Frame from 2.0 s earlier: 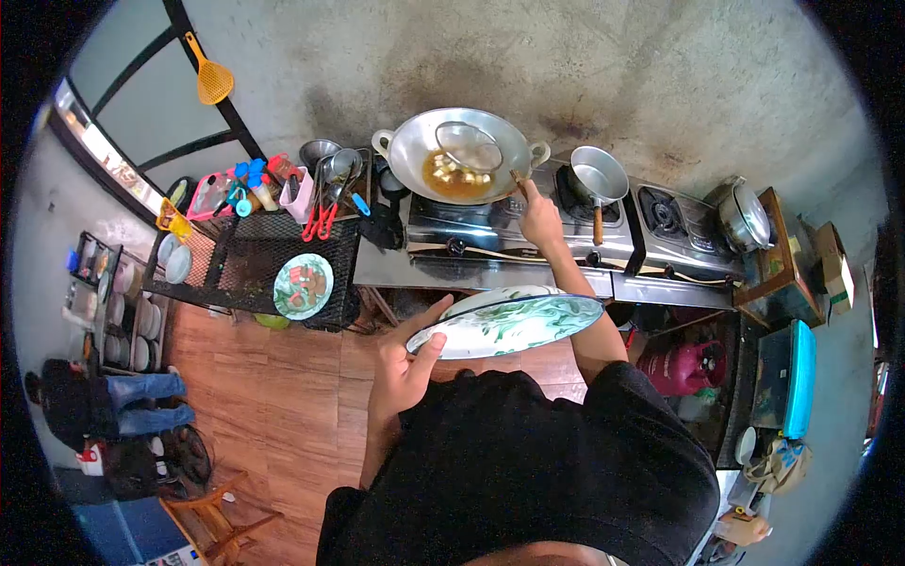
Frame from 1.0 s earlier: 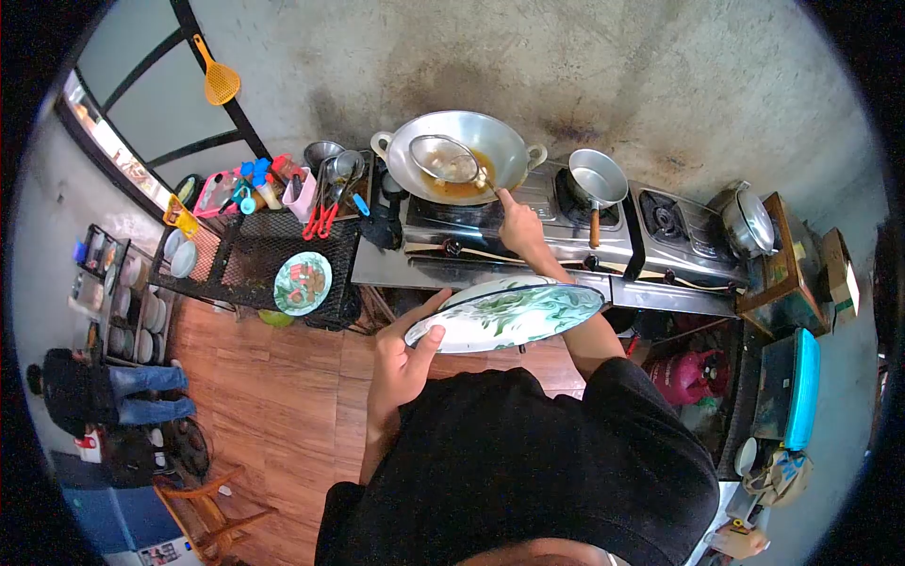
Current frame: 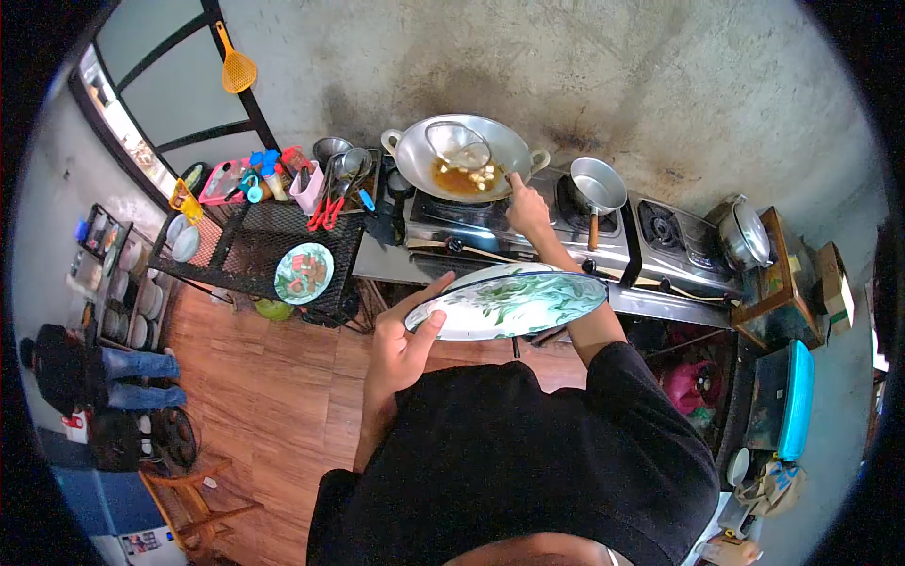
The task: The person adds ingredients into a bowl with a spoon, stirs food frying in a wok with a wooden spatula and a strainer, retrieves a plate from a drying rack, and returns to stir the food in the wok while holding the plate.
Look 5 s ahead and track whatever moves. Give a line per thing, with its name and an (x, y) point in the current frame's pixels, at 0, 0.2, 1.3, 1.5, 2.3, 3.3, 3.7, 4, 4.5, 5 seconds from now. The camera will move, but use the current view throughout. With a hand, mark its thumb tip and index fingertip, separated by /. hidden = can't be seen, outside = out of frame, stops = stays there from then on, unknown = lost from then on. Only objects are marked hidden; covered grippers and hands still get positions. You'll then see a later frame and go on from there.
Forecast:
green and white patterned enamel plate: (508, 303) (508, 307) (514, 317) (514, 315) (513, 307) (501, 312) (441, 336) (334, 403) (228, 392) (216, 370)
wire mesh strainer with wooden handle: (462, 149) (469, 157) (441, 155) (466, 157) (451, 150) (458, 150) (452, 168) (432, 178) (398, 187) (398, 187)
left hand: (442, 310)/(445, 282) (441, 316)/(444, 286) (450, 324)/(452, 294) (451, 323)/(453, 294) (448, 317)/(448, 288) (439, 323)/(442, 295) (379, 353)/(385, 325) (292, 417)/(297, 393) (214, 423)/(225, 416) (204, 391)/(212, 384)
right hand: (516, 204)/(513, 179) (518, 206)/(515, 181) (486, 202)/(489, 183) (504, 207)/(507, 185) (496, 201)/(494, 184) (508, 209)/(502, 182) (488, 228)/(490, 205) (471, 233)/(490, 216) (411, 417)/(420, 409) (400, 417)/(407, 416)

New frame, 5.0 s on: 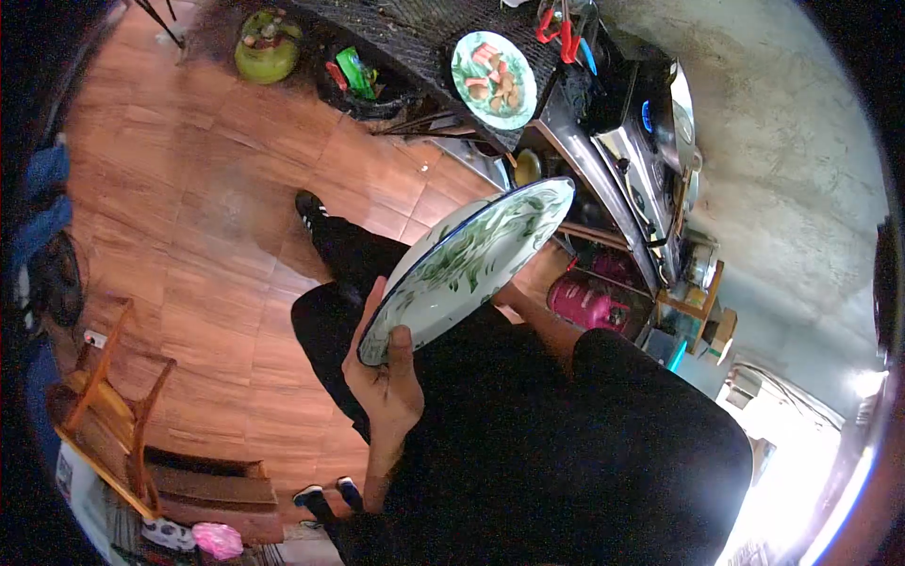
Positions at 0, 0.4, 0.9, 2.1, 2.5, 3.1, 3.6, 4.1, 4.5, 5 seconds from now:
green and white patterned enamel plate: (467, 269) (401, 337) (415, 355) (529, 249) (525, 246) (522, 245) (576, 301) (670, 311) (677, 310) (688, 310)
left hand: (402, 325)/(377, 285) (327, 383)/(317, 341) (348, 393)/(352, 365) (485, 271)/(476, 250) (485, 269)/(475, 248) (487, 286)/(480, 269) (542, 332)/(530, 313) (655, 332)/(649, 312) (665, 334)/(662, 310) (679, 331)/(674, 311)
right hand: (477, 284)/(478, 283) (458, 343)/(458, 337) (499, 293)/(498, 287) (624, 166)/(627, 170) (625, 164)/(626, 169) (587, 268)/(599, 263) (579, 301)/(597, 300) (668, 193)/(678, 198) (685, 190)/(693, 187) (683, 177)/(684, 174)

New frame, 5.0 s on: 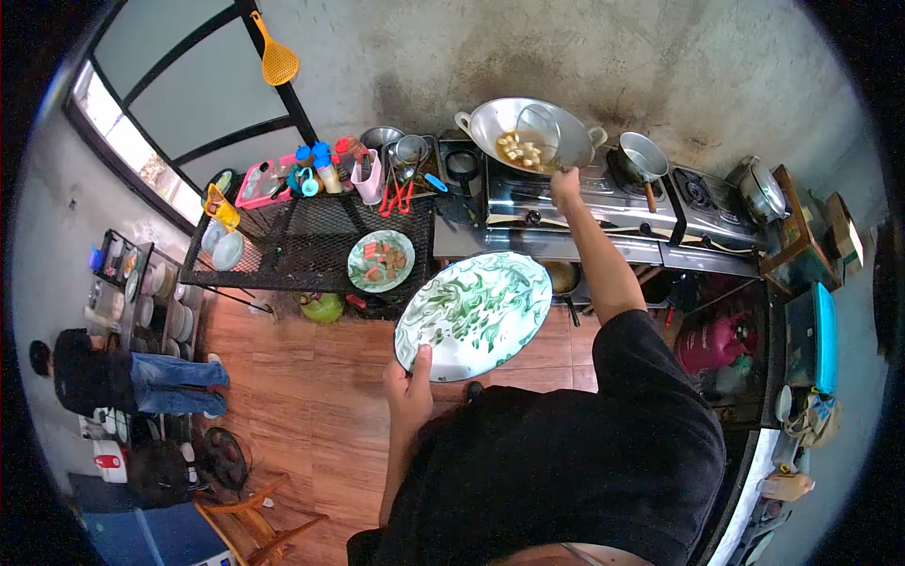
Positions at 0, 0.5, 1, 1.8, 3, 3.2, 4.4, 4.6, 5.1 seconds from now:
green and white patterned enamel plate: (474, 316) (473, 313) (471, 312) (471, 301) (472, 299) (469, 299) (473, 294) stops
wire mesh strainer with wooden handle: (540, 133) (511, 128) (508, 134) (534, 133) (548, 129) (562, 116) (533, 130) (533, 129) (520, 133)
left hand: (423, 347)/(426, 333) (423, 344)/(428, 333) (422, 342)/(427, 334) (426, 330)/(430, 322) (427, 325)/(432, 321) (428, 325)/(432, 319) (429, 320)/(432, 312) stops
right hand: (560, 172)/(565, 166) (541, 175)/(544, 169) (543, 182)/(548, 173) (550, 174)/(556, 169) (576, 173)/(577, 166) (582, 169)/(586, 162) (563, 180)/(565, 171) (563, 180)/(565, 170) (553, 182)/(556, 171)

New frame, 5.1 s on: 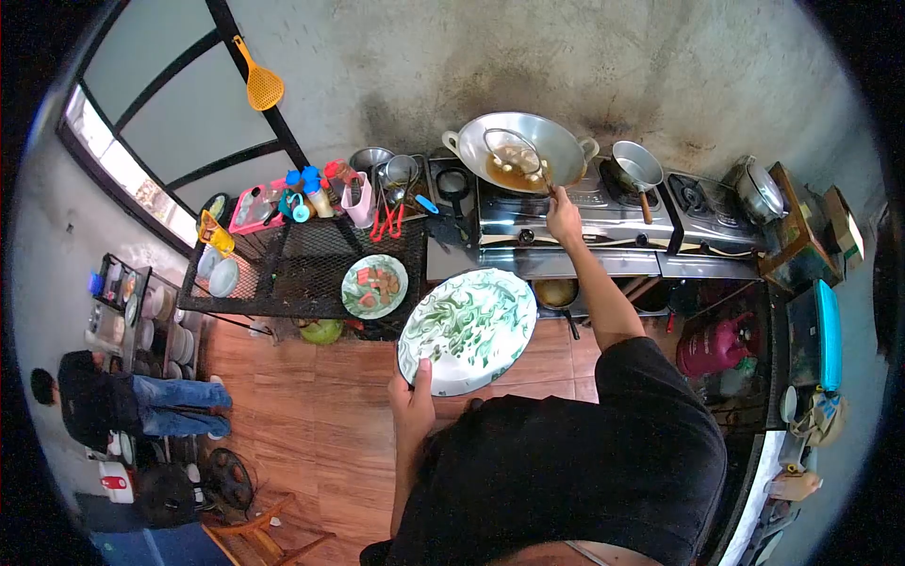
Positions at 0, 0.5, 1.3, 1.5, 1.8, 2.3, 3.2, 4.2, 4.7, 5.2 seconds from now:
green and white patterned enamel plate: (468, 331) (459, 333) (457, 334) (454, 339) (432, 352) (405, 366) (410, 359) (419, 354) (442, 344) (445, 344)
wire mesh strainer with wooden handle: (516, 154) (513, 154) (501, 158) (502, 159) (517, 139) (511, 167) (504, 159) (530, 149) (507, 157) (546, 145)
left hand: (422, 361)/(426, 350) (416, 362)/(421, 356) (412, 366)/(415, 356) (409, 373)/(413, 364) (387, 382)/(395, 374) (358, 392)/(367, 384) (365, 387)/(371, 379) (374, 381)/(381, 375) (393, 370)/(400, 368) (401, 372)/(406, 367)
right hand: (552, 200)/(554, 188) (551, 204)/(554, 191) (539, 215)/(540, 200) (540, 210)/(543, 196) (551, 202)/(555, 189) (546, 214)/(550, 204) (547, 212)/(549, 199) (561, 203)/(563, 192) (546, 194)/(549, 190) (571, 182)/(575, 176)

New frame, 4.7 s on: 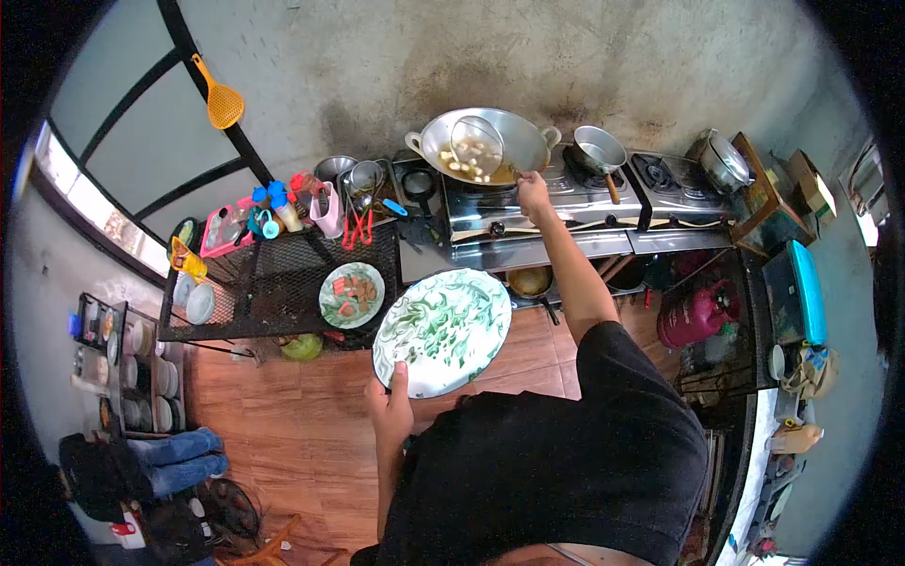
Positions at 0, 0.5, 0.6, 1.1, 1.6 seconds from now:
wire mesh strainer with wooden handle: (479, 147) (517, 133) (512, 136) (473, 148) (464, 140)
right hand: (520, 180)/(523, 176) (544, 166)/(547, 160) (539, 172)/(543, 166) (507, 183)/(506, 181) (508, 178)/(512, 169)

